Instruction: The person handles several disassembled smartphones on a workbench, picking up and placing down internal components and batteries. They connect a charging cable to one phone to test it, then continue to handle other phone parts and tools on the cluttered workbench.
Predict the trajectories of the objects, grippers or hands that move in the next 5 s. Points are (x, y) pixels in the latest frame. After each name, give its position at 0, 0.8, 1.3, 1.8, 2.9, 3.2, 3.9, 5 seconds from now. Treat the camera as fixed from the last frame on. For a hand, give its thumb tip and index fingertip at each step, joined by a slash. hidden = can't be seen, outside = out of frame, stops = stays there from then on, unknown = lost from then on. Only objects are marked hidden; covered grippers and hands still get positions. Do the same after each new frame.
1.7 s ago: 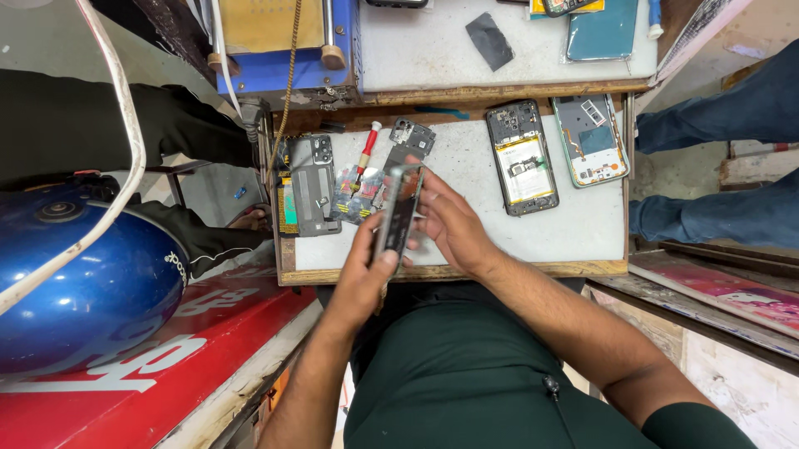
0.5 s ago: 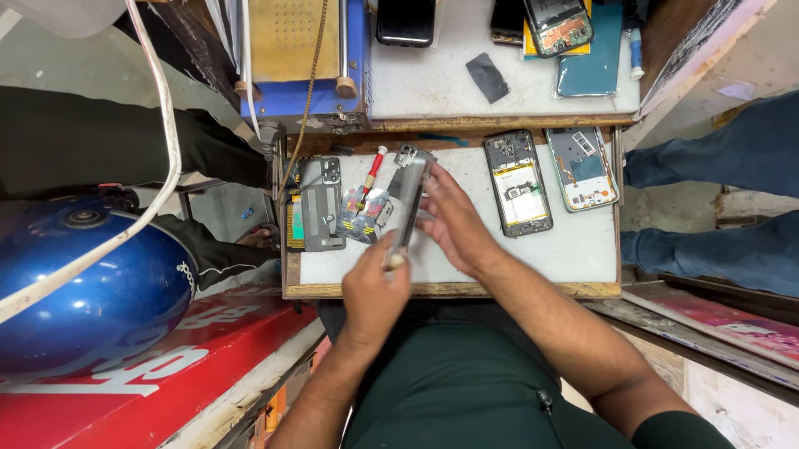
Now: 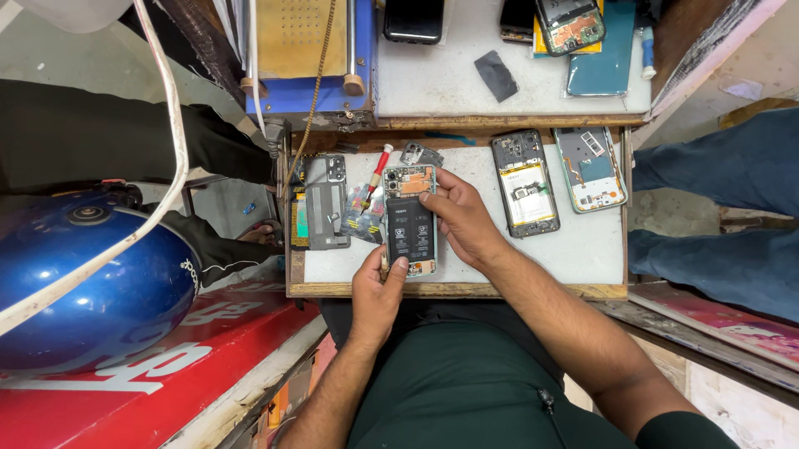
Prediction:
black Oppo smartphone: (411, 220) (411, 216) (436, 209) (445, 200) (399, 228) (323, 220) (314, 216) (314, 216)
gold braided charging cable: (383, 264) (382, 264) (397, 275) (417, 263) hidden hidden (299, 279) (299, 279)
opened black phone with yellow-edged battery: (526, 183) (526, 183) (526, 183) (526, 183) (526, 183) (526, 183) (526, 183) (547, 170)
left hand: (404, 259)/(405, 243) (401, 259)/(403, 242) (402, 282)/(394, 254) (416, 273)/(419, 253) (407, 281)/(364, 234) (337, 260)/(292, 222) (388, 228)/(374, 203) (521, 144)/(518, 125)
right hand: (423, 198)/(413, 171) (428, 193)/(413, 172) (429, 209)/(410, 177) (432, 197)/(413, 168) (392, 239)/(371, 231) (444, 256)/(428, 234) (570, 226)/(571, 207) (581, 201)/(589, 183)

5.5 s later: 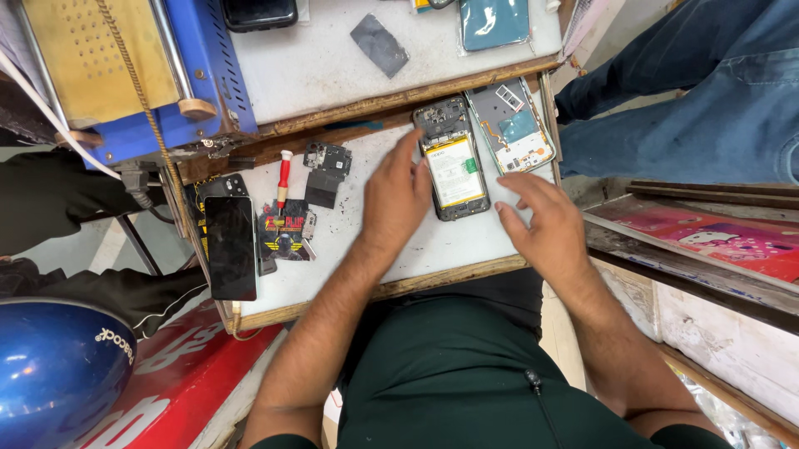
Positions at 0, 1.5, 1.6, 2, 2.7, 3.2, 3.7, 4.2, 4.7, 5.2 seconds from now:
opened Tecno phone with white battery and copper foil: hidden hidden outside (415, 76) (376, 199) (400, 213) (402, 215) (390, 241) (390, 243) (392, 257)
left hand: (427, 165)/(419, 130) (360, 245)/(363, 231) (360, 246)/(363, 233) (351, 240)/(351, 216) (342, 251)/(338, 226) (371, 259)/(379, 239) (365, 264)/(380, 246) (372, 254)/(373, 230) (371, 249)/(376, 231) (373, 275)/(374, 261)

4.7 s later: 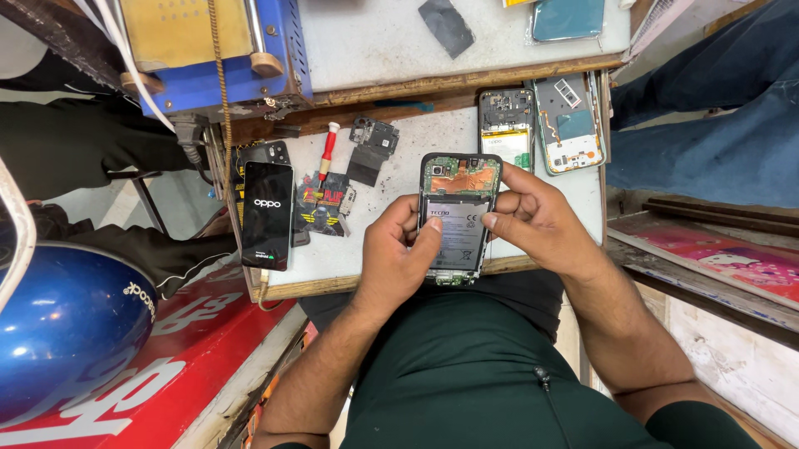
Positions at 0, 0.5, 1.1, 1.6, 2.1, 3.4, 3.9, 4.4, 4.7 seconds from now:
opened Tecno phone with white battery and copper foil: (456, 218) (460, 233) (468, 258) (469, 226) (466, 227) (437, 221) (442, 228) stops
left hand: (439, 222)/(443, 205) (444, 247)/(444, 234) (448, 272)/(451, 257) (456, 242)/(456, 223) (436, 245)/(434, 217) (402, 239)/(397, 221) (399, 250)/(397, 233) (363, 229)/(360, 214) (364, 223)/(359, 209)
right hand: (485, 218)/(475, 157) (516, 218)/(524, 166) (536, 236)/(535, 216) (512, 193)/(510, 184) (480, 191)/(476, 182) (434, 189)/(434, 174) unknown

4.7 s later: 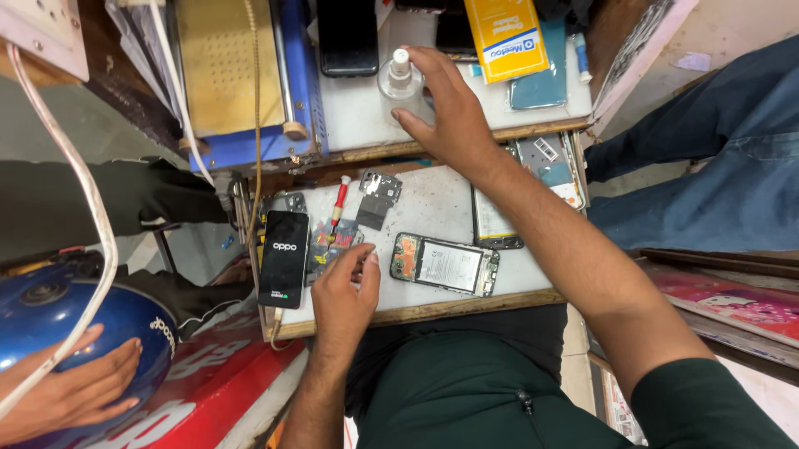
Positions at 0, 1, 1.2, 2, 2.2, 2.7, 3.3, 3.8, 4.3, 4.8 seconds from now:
dark cleaning cloth: hidden hidden (562, 17) (572, 22) (575, 24) (418, 272) (543, 7) stops
yellow Meetoo box: (506, 36) (503, 43) (495, 39) (492, 70) stops
left hand: (373, 257)/(369, 245) (392, 286)/(390, 273) (397, 287)/(394, 275) (394, 292)/(391, 278) (393, 288)/(391, 275) (419, 275)/(418, 250) (403, 293)/(407, 280) (357, 277)/(355, 266) (343, 243)/(334, 231) (398, 263)/(389, 239)
right hand: (397, 116)/(406, 49) (509, 108)/(534, 41) (499, 105)/(517, 44) outside (617, 20)/(624, 25) (440, 309)/(430, 273) (549, 119)/(551, 85) (545, 205)/(544, 191) (431, 288)/(425, 258) (417, 290)/(414, 245)

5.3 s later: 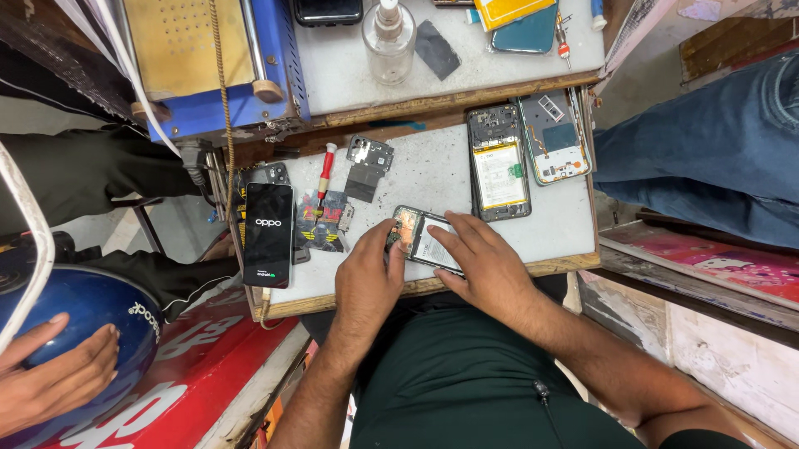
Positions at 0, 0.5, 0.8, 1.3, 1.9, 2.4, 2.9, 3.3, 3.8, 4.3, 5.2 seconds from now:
opened Tecno phone with white battery and copper foil: (437, 241) (467, 247) (462, 254) (467, 283) (464, 284) (467, 291) (464, 299) (468, 262) (441, 238) (442, 244) (432, 233)
clear spray bottle: (388, 42) (388, 42) (388, 42) (388, 42) (388, 42) (388, 42) (388, 42) (388, 42) (388, 42) outside outside
left hand: (398, 244)/(389, 219) (399, 255)/(395, 232) (445, 273)/(447, 255) (445, 289)/(452, 274) (434, 284)/(445, 270) (438, 289)/(452, 274) (438, 299)/(450, 282) (438, 248)/(440, 222) (394, 116)/(353, 51) outside (398, 280)/(389, 252)
right hand: (439, 274)/(434, 226) (476, 283)/(486, 243) (470, 300)/(483, 249) (482, 234)/(475, 238) (486, 235)/(483, 242) (497, 246)/(493, 251) (500, 266)/(490, 251) (485, 241)/(470, 224) (463, 230)/(451, 213) (463, 229)/(449, 212) (460, 234)/(445, 211)

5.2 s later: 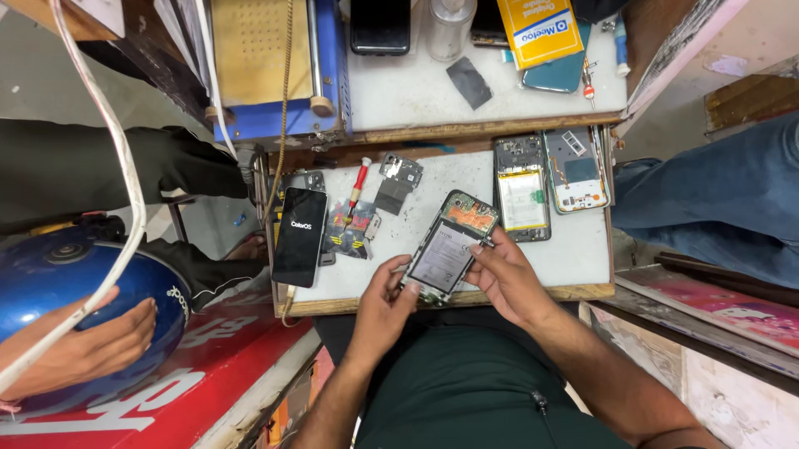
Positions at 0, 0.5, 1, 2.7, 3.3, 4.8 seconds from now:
opened Tecno phone with white battery and copper foil: (449, 247) (452, 248) (454, 245) (449, 237) (449, 237) (474, 286)
white toothbrush: hidden hidden hidden hidden (429, 250) (454, 265)
left hand: (414, 286)/(407, 260) (409, 276)/(412, 252) (411, 271)/(414, 251) (409, 280)/(402, 255) (426, 263)/(417, 241) (427, 297)/(458, 261)
right hand: (476, 248)/(463, 226) (508, 243)/(487, 219) (508, 234)/(487, 217) (751, 65)/(730, 78) (489, 275)/(487, 244) (486, 266)/(474, 256)

